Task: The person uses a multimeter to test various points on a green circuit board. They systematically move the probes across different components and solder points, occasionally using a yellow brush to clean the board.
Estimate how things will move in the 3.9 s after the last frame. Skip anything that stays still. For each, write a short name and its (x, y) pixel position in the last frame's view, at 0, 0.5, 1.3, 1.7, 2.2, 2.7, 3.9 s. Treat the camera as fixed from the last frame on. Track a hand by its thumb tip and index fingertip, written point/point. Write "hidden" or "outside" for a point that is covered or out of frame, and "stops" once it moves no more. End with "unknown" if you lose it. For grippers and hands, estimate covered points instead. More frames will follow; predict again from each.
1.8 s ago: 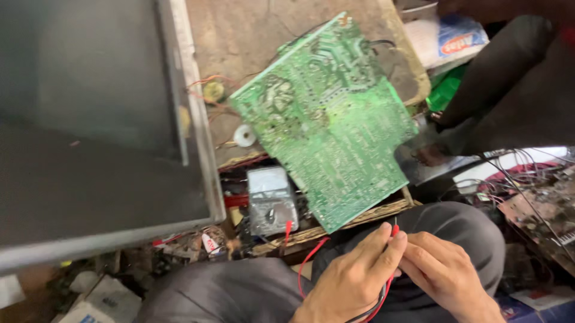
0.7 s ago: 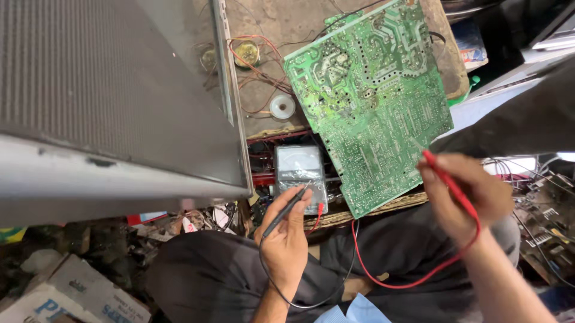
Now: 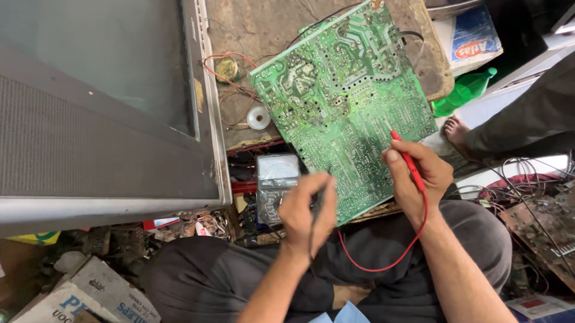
red multimeter probe: (407, 159) (395, 165) (380, 128) (401, 127) (402, 131) (417, 210) (383, 216)
black multimeter probe: (319, 199) (249, 141) (329, 203) (323, 177) (367, 243) (275, 256) (276, 257)
left hand: (331, 183)/(322, 178) (263, 133)/(256, 126) (341, 188)/(333, 182) (330, 167)/(321, 165) (374, 239)/(369, 235) (288, 247)/(270, 246) (290, 239)/(275, 239)
right hand: (393, 153)/(395, 143) (385, 175)/(384, 145) (368, 123)/(373, 116) (389, 124)/(397, 113) (390, 128)/(396, 122) (375, 210)/(393, 196) (340, 224)/(361, 200)

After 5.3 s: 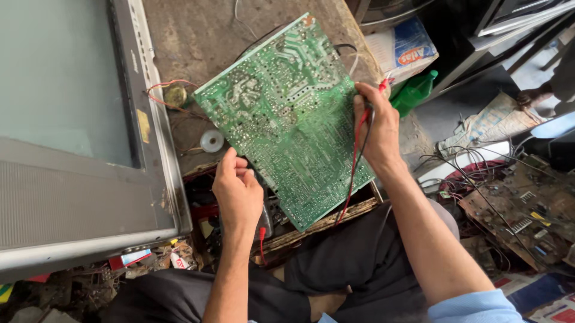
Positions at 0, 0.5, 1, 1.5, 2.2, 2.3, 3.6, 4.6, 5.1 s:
green circuit board: (287, 124) (304, 124) (302, 119) stops
red multimeter probe: (372, 104) (398, 133) (406, 176) (378, 172) (376, 139) (373, 137) (356, 144) (352, 142) (345, 138)
black multimeter probe: (370, 117) (407, 116) (410, 177) (320, 198) (316, 164) (311, 155) (310, 151) (312, 154) (313, 154)
left hand: (249, 169)/(234, 146) (259, 160)/(243, 135) (287, 173)/(276, 155) (332, 190)/(323, 180) (324, 152)/(311, 154) (320, 146)/(307, 149) (317, 140)/(308, 137) (321, 143)/(314, 141) (322, 143)/(316, 143)
right hand: (358, 95)/(359, 85) (388, 108)/(388, 101) (386, 165)/(385, 160) (345, 181)/(356, 156) (370, 124)/(372, 116) (367, 127)/(367, 122) (342, 131)/(348, 132) (340, 130)/(346, 131) (333, 130)/(336, 127)

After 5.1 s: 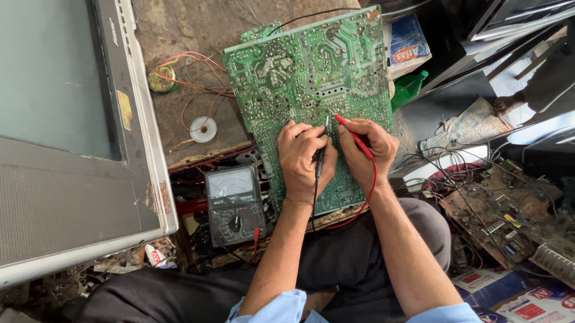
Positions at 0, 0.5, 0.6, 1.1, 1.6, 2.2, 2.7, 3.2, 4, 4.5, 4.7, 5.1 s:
left hand: (331, 141)/(325, 140) (333, 141)/(327, 141) (332, 142)/(327, 141) (331, 140)/(323, 141) (328, 135)/(321, 130) stops
right hand: (342, 127)/(346, 125) (340, 128)/(345, 127) (341, 129)/(346, 128) (339, 127)/(344, 128) (351, 130)/(357, 132) (349, 130)/(354, 132) (346, 130)/(352, 131) (345, 130)/(351, 130) stops

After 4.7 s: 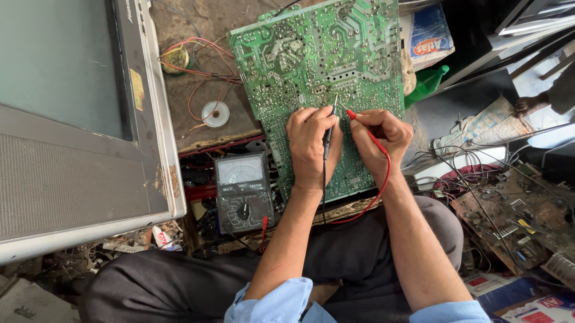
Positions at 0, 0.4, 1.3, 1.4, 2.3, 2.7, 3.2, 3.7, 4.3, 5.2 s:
red multimeter probe: (368, 132) (370, 132) (405, 128) (389, 127) (368, 127) (369, 125) (367, 124) (366, 124) (367, 124) (370, 122)
right hand: (356, 120)/(360, 120) (358, 120)/(362, 119) (396, 113)/(404, 112) (379, 112)/(387, 109) (359, 110)/(367, 117) (360, 108)/(367, 114) (356, 107)/(363, 112) stops

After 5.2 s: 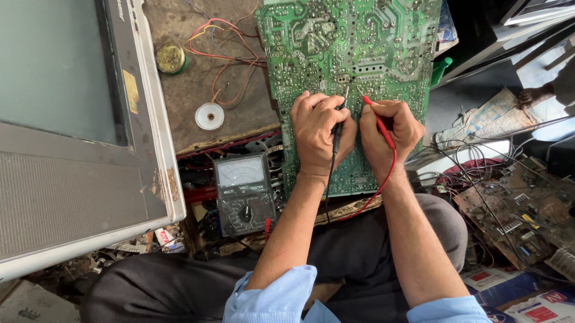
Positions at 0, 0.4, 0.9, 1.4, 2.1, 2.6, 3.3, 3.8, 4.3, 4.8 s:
red multimeter probe: (380, 123) (385, 126) (383, 166) (299, 154) (343, 123) (339, 122) stops
black multimeter probe: (339, 127) (339, 128) (360, 171) (411, 161) (387, 118) (380, 122) stops
left hand: (348, 114)/(344, 114) (350, 116)/(345, 114) (366, 166)/(366, 115) (318, 125)/(321, 112) (359, 107)/(353, 102) (356, 106)/(348, 100) unknown
right hand: (370, 106)/(376, 110) (373, 107)/(381, 111) (366, 150)/(367, 144) (386, 139)/(396, 133) (369, 101)/(384, 96) (366, 103)/(379, 104) (368, 104)/(377, 105) (367, 103)/(376, 104) stops

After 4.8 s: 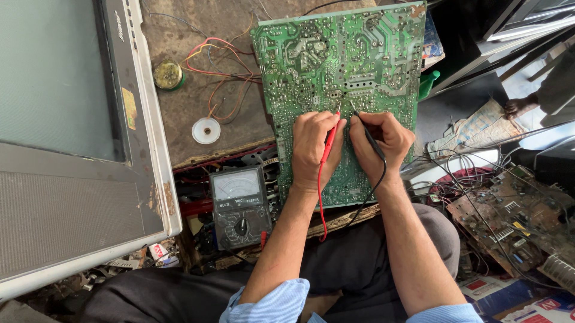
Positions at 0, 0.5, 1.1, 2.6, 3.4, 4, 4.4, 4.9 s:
right hand: (355, 117)/(362, 117) (355, 118)/(362, 119) (354, 116)/(363, 119) (350, 123)/(359, 121) (348, 122)/(356, 119) (363, 117)/(376, 115) (364, 115)/(372, 111) (354, 118)/(360, 111)

